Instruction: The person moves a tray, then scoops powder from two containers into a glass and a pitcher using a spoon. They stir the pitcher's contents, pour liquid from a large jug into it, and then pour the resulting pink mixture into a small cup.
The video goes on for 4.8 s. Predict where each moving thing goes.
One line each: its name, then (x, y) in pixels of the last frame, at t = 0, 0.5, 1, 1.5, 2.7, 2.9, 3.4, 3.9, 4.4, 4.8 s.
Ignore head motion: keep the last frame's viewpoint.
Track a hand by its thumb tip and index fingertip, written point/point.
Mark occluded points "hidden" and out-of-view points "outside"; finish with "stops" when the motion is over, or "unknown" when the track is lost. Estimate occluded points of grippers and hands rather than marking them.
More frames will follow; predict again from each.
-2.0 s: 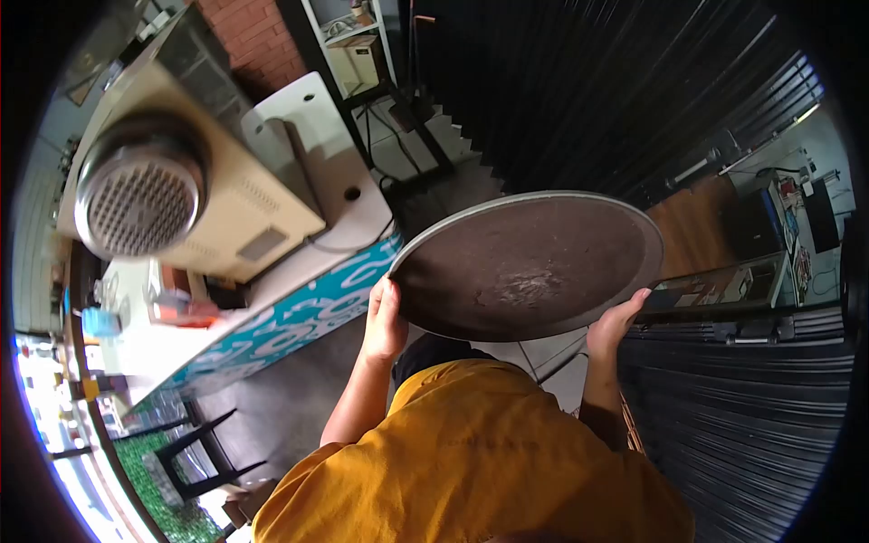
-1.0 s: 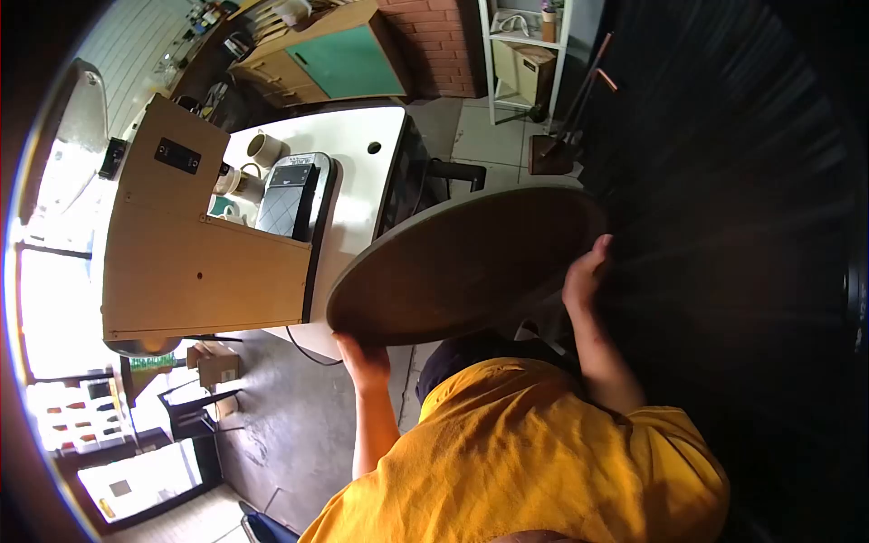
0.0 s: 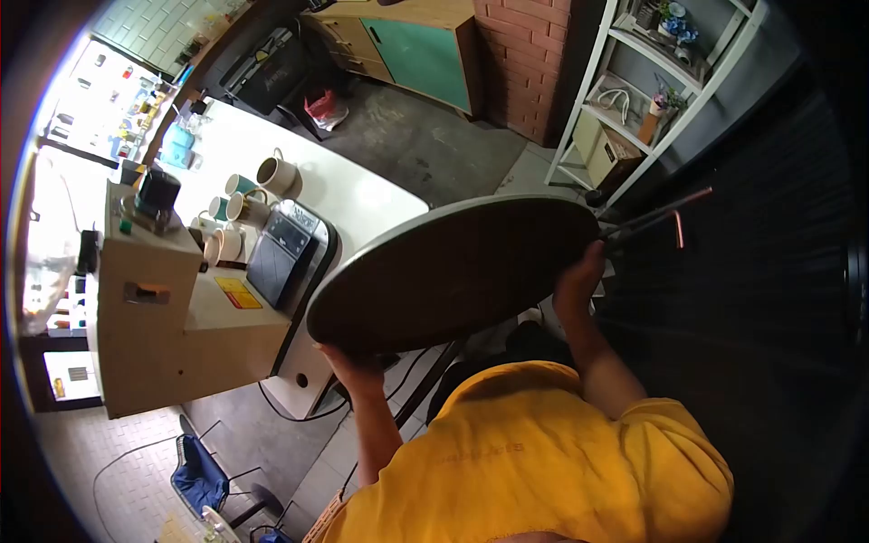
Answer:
round dark brown tray: (455, 274) (464, 218) (440, 162) (456, 65) (378, 8) outside (412, 5) (430, 17) stops
left hand: (315, 342)/(331, 303) (328, 292)/(343, 261) (317, 222)/(336, 211) (374, 85)/(382, 97) (319, 23)/(329, 24) (330, 5)/(338, 8) outside/(377, 1) (406, 5)/(410, 6) outside/(420, 2) outside/(400, 2)
right hand: (580, 246)/(572, 245) (584, 178)/(570, 187) (556, 111)/(527, 113) (530, 32)/(507, 34) outside outside (451, 2)/(455, 7) (459, 22)/(464, 25) (465, 21)/(475, 24) outside

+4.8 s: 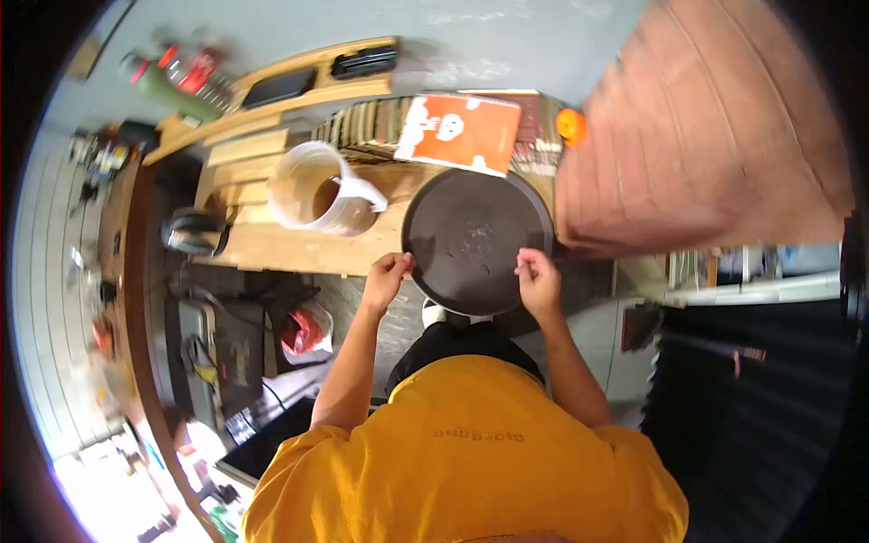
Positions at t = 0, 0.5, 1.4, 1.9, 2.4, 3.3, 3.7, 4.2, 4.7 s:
left hand: (408, 250)/(411, 252) (302, 383)/(320, 391) (277, 532)/(282, 529) (274, 533)/(275, 528) (247, 521)/(257, 519) (262, 530)/(266, 526) (276, 534)/(277, 530) (291, 540)/(292, 534) (295, 538)/(295, 531)
right hand: (521, 258)/(523, 249) (400, 272)/(386, 267) (253, 462)/(251, 460) (227, 482)/(227, 483) (210, 486)/(212, 486) (209, 514)/(209, 514) (210, 517)/(203, 513) (218, 521)/(214, 518) (215, 523)/(219, 520)

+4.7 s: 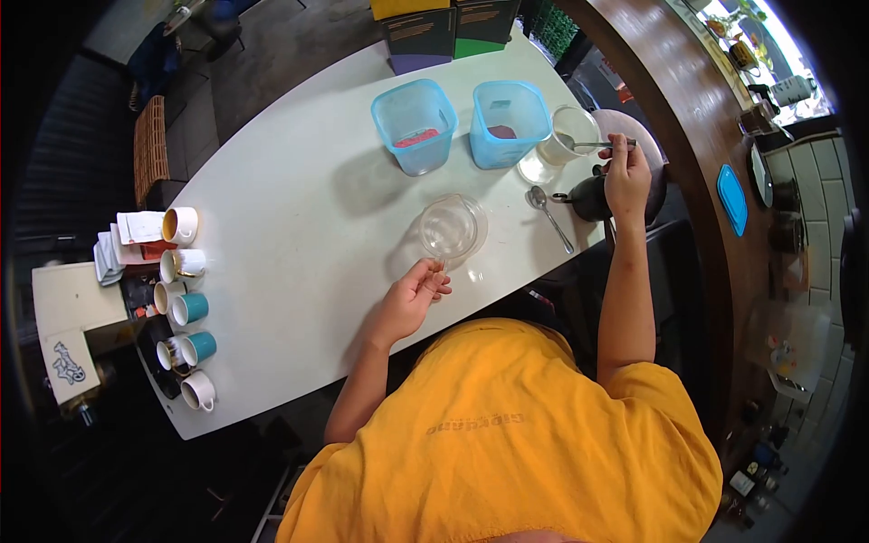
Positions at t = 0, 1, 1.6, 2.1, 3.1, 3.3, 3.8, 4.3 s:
clear glass pitcher: (452, 228) (406, 234) (401, 256) (387, 261) (408, 227) (416, 218) (434, 215) (447, 231)
long metal spoon: (596, 144) (480, 84) (424, 107) (431, 99) (481, 87) (489, 145) (580, 103) (525, 113)
left hand: (438, 272)/(445, 265) (421, 277)/(426, 274) (404, 303)/(420, 300) (402, 305)/(418, 307) (406, 269)/(420, 283) (414, 258)/(428, 274) (431, 253)/(439, 268) (441, 265)/(446, 278)
right hand: (619, 136)/(608, 136) (533, 75)/(516, 71) (415, 94)/(423, 95) (425, 71)/(432, 82) (548, 51)/(525, 59) (560, 127)/(538, 133) (652, 113)/(632, 105) (538, 97)/(534, 100)

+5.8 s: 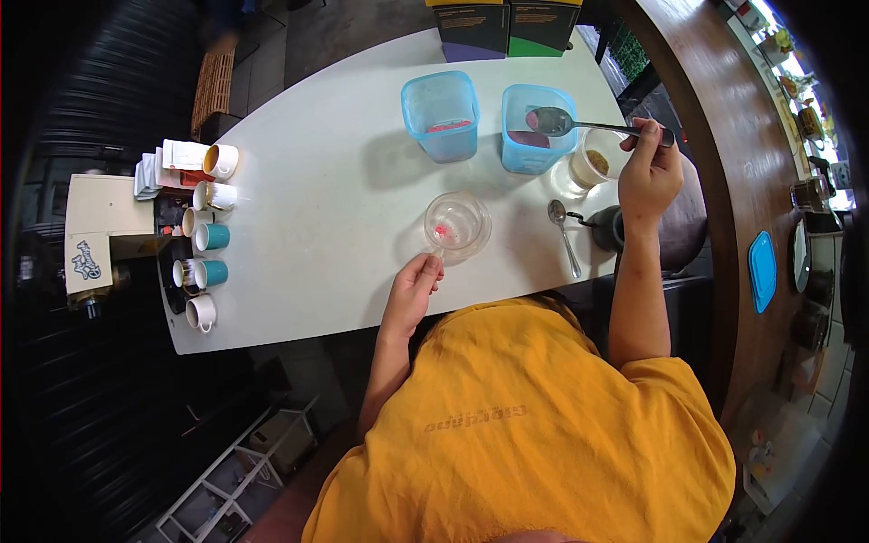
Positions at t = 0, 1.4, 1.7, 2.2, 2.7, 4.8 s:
clear glass pitcher: (458, 225) (488, 226) stops
long metal spoon: (600, 126) (669, 173) (637, 169) (634, 163) (647, 166) (645, 171)
left hand: (433, 253)/(442, 271) (465, 257)/(468, 269) (467, 255)/(471, 269) stops
right hand: (649, 121)/(635, 120) (716, 194)/(704, 183) (662, 168)/(659, 164) (650, 156)/(646, 153) (683, 164)/(672, 163) (682, 168)/(671, 168)

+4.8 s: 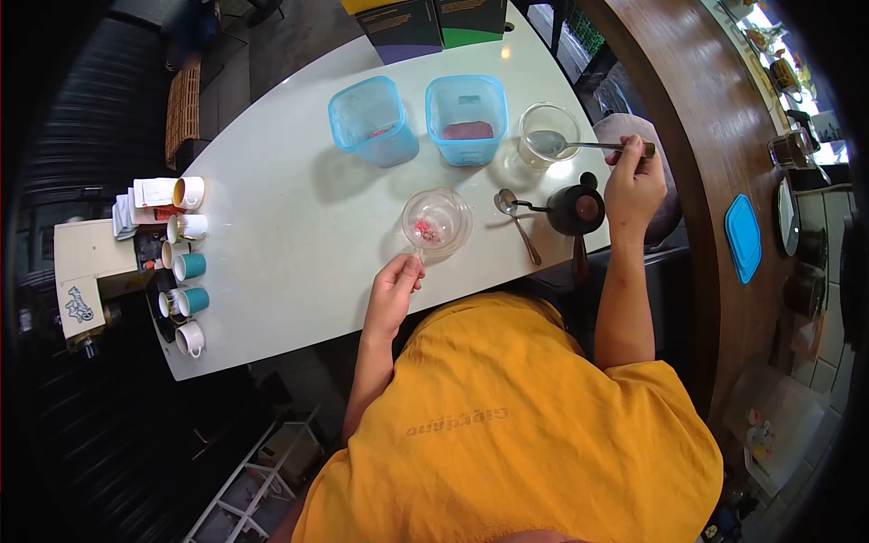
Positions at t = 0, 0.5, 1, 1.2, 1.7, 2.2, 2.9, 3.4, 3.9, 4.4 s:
clear glass pitcher: (436, 223) (447, 216) (443, 216) (435, 218) (438, 218) (451, 212) (436, 221) (429, 224) (438, 224) (450, 222)
long metal spoon: (591, 145) (615, 155) (576, 142) (575, 142) (601, 142) (580, 189) (590, 141) (580, 144) (609, 144) (578, 145)
right hand: (633, 136)/(621, 138) (684, 170)/(665, 163) (600, 130)/(599, 130) (598, 128)/(597, 130) (647, 138)/(633, 139) (655, 213)/(637, 202) (630, 138)/(621, 134) (605, 130)/(600, 132) (660, 142)/(644, 140) (600, 130)/(598, 134)

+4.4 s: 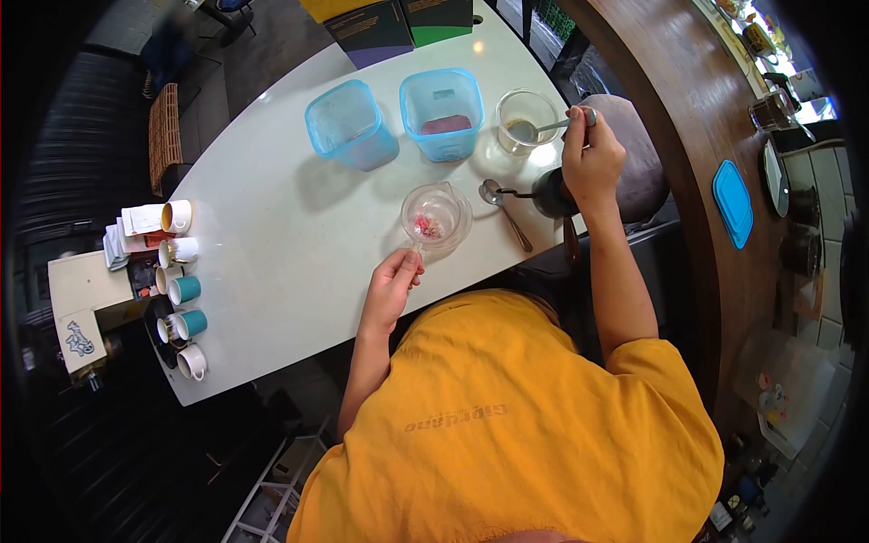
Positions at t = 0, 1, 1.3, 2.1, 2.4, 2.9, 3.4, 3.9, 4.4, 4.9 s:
clear glass pitcher: (436, 217) (441, 211) (432, 213) (434, 210) (433, 206) (429, 217) (424, 230) (451, 221) (458, 220) (463, 220)
long metal spoon: (555, 126) (566, 122) (554, 125) (599, 126) (533, 202) (600, 129) (554, 129) stops
left hand: (413, 250)/(422, 265) (417, 242)/(424, 260) (411, 244)/(419, 261) (411, 241)/(420, 258) (413, 239)/(423, 255) (410, 255)/(420, 265) (405, 269)/(414, 278) (426, 252)/(433, 261) (433, 246)/(438, 258) (435, 244)/(439, 258)
right hand: (576, 110)/(574, 114) (598, 109)/(591, 112) (578, 109)/(575, 113) (667, 132)/(647, 129) (612, 217)/(595, 207) (653, 142)/(641, 135) (584, 116)/(576, 118) (576, 137)/(583, 127) (572, 216)/(562, 224) (573, 223)/(563, 237)

